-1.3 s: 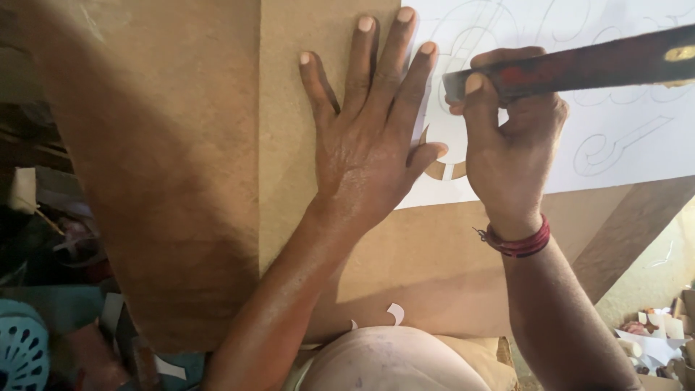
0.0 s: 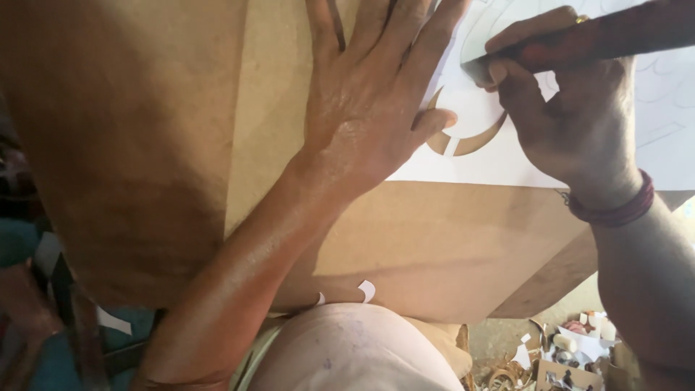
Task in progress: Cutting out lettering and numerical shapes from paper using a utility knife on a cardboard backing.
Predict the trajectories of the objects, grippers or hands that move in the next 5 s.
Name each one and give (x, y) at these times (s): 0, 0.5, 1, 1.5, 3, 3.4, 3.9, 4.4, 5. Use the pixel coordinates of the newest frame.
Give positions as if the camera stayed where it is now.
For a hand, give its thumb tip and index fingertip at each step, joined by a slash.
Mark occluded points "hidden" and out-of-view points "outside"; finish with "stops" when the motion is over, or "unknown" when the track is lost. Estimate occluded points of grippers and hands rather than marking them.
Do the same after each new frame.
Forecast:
red and black utility knife: (592, 39) (577, 20) (580, 35) (573, 54) (620, 105) (607, 116) (600, 116) (597, 121) (624, 138)
curved white paper cutout: hidden hidden hidden hidden (482, 39) (483, 38) (514, 15) (531, 27) (507, 47)
left hand: (444, 123)/outside (444, 121)/outside (438, 117)/outside (440, 116)/outside (445, 130)/(455, 5) (442, 125)/outside (470, 12)/outside (471, 45)/(498, 2) (448, 109)/outside
right hand: (509, 71)/(502, 63) (507, 65)/(505, 56) (496, 75)/(493, 57) (498, 76)/(492, 59) (536, 72)/(539, 55) (537, 82)/(543, 63) (538, 80)/(545, 60) (537, 81)/(547, 60) (571, 95)/(578, 73)

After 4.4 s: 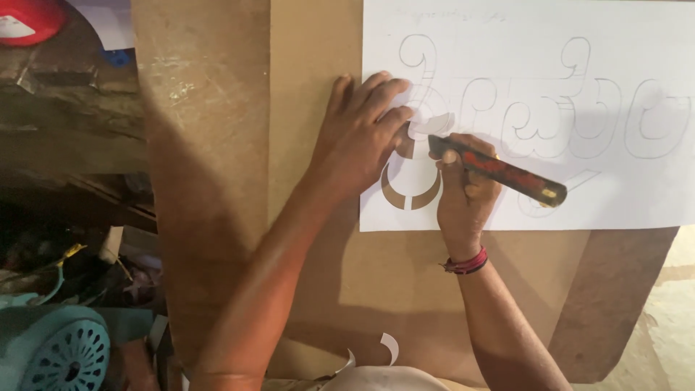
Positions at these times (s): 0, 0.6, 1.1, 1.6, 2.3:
red and black utility knife: (500, 172) (518, 179) (485, 160) (469, 165) (453, 157)
curved white paper cutout: (432, 125) (422, 138) (404, 146) (414, 318) (397, 349)
left hand: (399, 141)/(406, 116) (398, 181)/(386, 99) (396, 181)/(384, 104) stops
right hand: (448, 154)/(452, 140) (471, 159)/(473, 145) (441, 158)/(438, 148) (417, 163)/(420, 157) (410, 163)/(410, 158)

